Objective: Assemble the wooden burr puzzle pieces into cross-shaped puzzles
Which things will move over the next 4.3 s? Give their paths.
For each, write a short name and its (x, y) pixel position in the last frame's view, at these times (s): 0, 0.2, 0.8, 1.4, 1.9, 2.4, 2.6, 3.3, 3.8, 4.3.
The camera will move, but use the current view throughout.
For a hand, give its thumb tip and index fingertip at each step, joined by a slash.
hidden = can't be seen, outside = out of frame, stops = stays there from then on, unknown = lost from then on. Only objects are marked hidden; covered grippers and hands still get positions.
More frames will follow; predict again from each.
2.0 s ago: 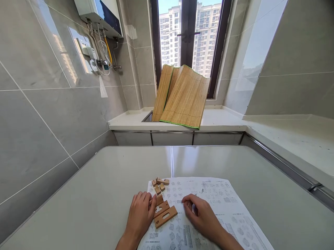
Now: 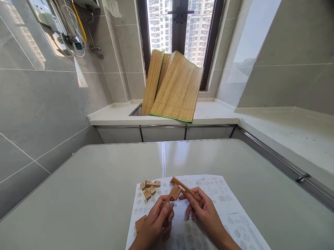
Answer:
dark wooden slat with slot: (182, 186) (182, 186) (181, 188) (182, 190) (181, 190) (180, 192) (180, 193) (178, 194) (178, 196) (175, 199)
left hand: (169, 202)/(174, 201) (172, 203)/(176, 203) (174, 204)/(176, 208) stops
right hand: (188, 193)/(187, 199) (187, 195)/(187, 199) (186, 197)/(184, 198) (186, 198)/(184, 198) (186, 201)/(183, 200) (185, 201)/(183, 200) (185, 202)/(182, 201) (185, 205)/(181, 204) (185, 205)/(180, 204) (182, 210)/(179, 209)

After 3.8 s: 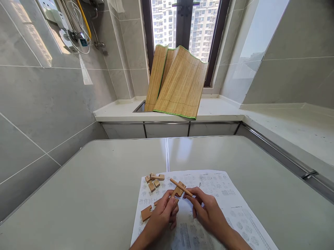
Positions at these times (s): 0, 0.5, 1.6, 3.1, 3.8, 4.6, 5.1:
dark wooden slat with slot: (181, 187) (178, 191) (178, 192) (173, 187) (159, 178) (170, 185) (173, 186)
dark notched wooden slat: (150, 210) (150, 210) (150, 210) (169, 222) (173, 210) (189, 186) (188, 188)
dark notched wooden slat: (177, 192) (177, 192) (178, 192) (172, 189) (158, 182) (171, 190) (174, 192)
left hand: (177, 195)/(180, 200) (177, 194)/(179, 201) (178, 193)/(179, 201) (171, 191)/(170, 200) (158, 180)/(161, 190) (171, 191)/(175, 192) (173, 194)/(180, 195)
right hand: (188, 196)/(183, 195) (185, 200)/(182, 200) (184, 203)/(182, 201) (178, 222)/(171, 216) (183, 210)/(178, 210) (197, 188)/(192, 185) (196, 190)/(191, 188)

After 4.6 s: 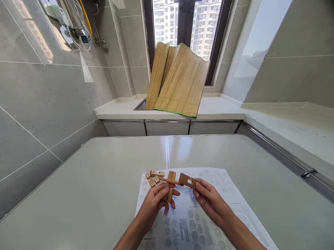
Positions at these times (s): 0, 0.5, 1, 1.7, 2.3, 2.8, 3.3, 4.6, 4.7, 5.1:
dark wooden slat with slot: (170, 181) (172, 182) (172, 183) (173, 184) (177, 187) (178, 187) (182, 192) (182, 191) (182, 188) (198, 169)
dark notched wooden slat: (189, 182) (187, 183) (186, 186) (185, 187) (181, 188) (180, 188) (179, 189) (179, 188) (179, 186) (199, 168)
dark notched wooden slat: (171, 186) (174, 188) (175, 189) (176, 189) (178, 192) (178, 192) (180, 194) (181, 193) (181, 191) (199, 169)
left hand: (170, 187)/(175, 188) (173, 190)/(179, 191) (174, 191)/(181, 193) (175, 191)/(181, 195) (177, 192)/(182, 196) (177, 192)/(180, 200) (178, 192)/(184, 205) (177, 196)/(179, 212) (175, 193)/(179, 209) (177, 194)/(179, 205)
right hand: (196, 184)/(192, 182) (196, 186)/(191, 185) (194, 187)/(189, 186) (192, 187)/(187, 188) (188, 189)/(185, 192) (187, 192)/(181, 195) (186, 192)/(183, 198) (184, 197)/(181, 205) (186, 194)/(185, 205) (202, 172)/(201, 182)

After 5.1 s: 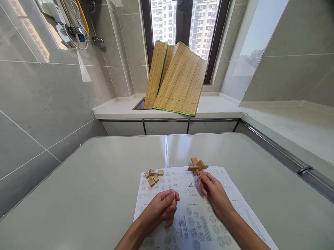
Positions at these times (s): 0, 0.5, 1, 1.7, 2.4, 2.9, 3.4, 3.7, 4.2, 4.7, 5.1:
dark wooden slat with slot: (196, 167) (214, 163) (214, 165) (211, 162) stops
dark notched wooden slat: (197, 166) (213, 161) (213, 164) (211, 162) stops
dark notched wooden slat: (198, 167) (215, 164) (214, 166) (211, 163) stops
light notched wooden block: (157, 172) (157, 172) (157, 172) (157, 172) (155, 172) (157, 172) (179, 183) (179, 183) (182, 183) (184, 185) (182, 191)
light notched wooden block: (150, 180) (150, 180) (150, 180) (150, 180) (150, 180) (152, 181) (169, 196) (170, 195) (168, 192) (168, 190) (172, 191)
light notched wooden block: (156, 178) (156, 178) (156, 178) (156, 178) (157, 176) (158, 177) (173, 190) (174, 187) (175, 179) stops
left hand: (176, 192)/(178, 203) (178, 196)/(176, 201) (173, 199)/(169, 200) (138, 170)/(137, 180) (157, 179)/(153, 168) (158, 181)/(155, 171) (176, 206)/(176, 188) (175, 207)/(174, 184) (175, 204)/(170, 181) (177, 204)/(167, 182) (175, 202)/(175, 181)
right hand: (200, 170)/(199, 180) (213, 165)/(214, 174) (216, 168)/(218, 174) (212, 169)/(215, 174) (189, 188)/(192, 194) (189, 189)/(191, 195) (187, 191)/(188, 195) (186, 193)/(182, 186) (183, 192)/(181, 188) (186, 192)/(185, 183) (184, 206)/(181, 180)

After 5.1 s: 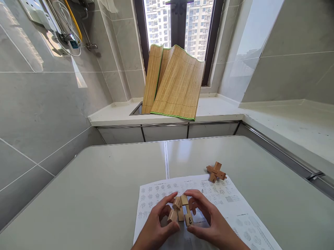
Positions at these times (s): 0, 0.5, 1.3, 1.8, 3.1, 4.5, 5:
light notched wooden block: (187, 210) (185, 216) (184, 218) (183, 219) (166, 199) (166, 197) (168, 202)
light notched wooden block: (175, 210) (176, 215) (177, 218) (178, 219) (167, 202) (171, 201) (173, 209)
light notched wooden block: (181, 213) (181, 213) (181, 213) (181, 213) (181, 213) (180, 211) (185, 207)
left hand: (180, 225)/(178, 196) (180, 220)/(183, 204) (185, 226)/(183, 227) (186, 225)/(187, 224) (171, 198)/(174, 207) (165, 195)/(169, 196) (167, 197)/(174, 202)
right hand: (190, 228)/(184, 196) (187, 226)/(181, 203) (186, 226)/(179, 205) (183, 227)/(179, 207) (188, 213)/(186, 198) (185, 212)/(184, 206) (195, 204)/(188, 194)

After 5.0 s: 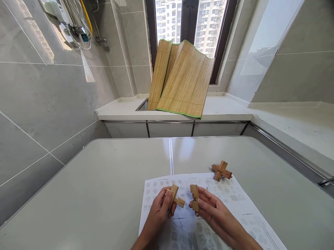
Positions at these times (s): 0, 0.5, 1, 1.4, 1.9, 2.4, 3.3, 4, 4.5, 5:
light notched wooden block: (173, 195) (180, 202) (180, 202) (181, 204) (176, 206) (182, 203) (180, 202) (185, 207) (206, 181) (213, 178)
light notched wooden block: (178, 201) (182, 213) (183, 214) (184, 217) (182, 215) (186, 210) (186, 209) (189, 209) (208, 181) (213, 179)
light notched wooden block: (195, 198) (191, 203) (188, 206) (189, 210) (187, 210) (189, 206) (189, 204) (191, 208) (209, 184) (214, 181)
left hand: (172, 190)/(178, 196) (178, 195)/(183, 200) (178, 196)/(186, 199) (180, 199)/(185, 197) (183, 203)/(184, 202) (192, 226)/(186, 195) (193, 226)/(186, 195) (191, 227)/(187, 195) (185, 209)/(180, 192) (182, 205)/(181, 196)
right hand: (200, 199)/(192, 189) (195, 206)/(191, 200) (190, 209)/(186, 205) (190, 215)/(184, 208) (190, 215)/(184, 207) (193, 210)/(188, 202) (195, 203)/(188, 199) (195, 198)/(197, 215) (212, 179)/(215, 186) (219, 176)/(224, 182)

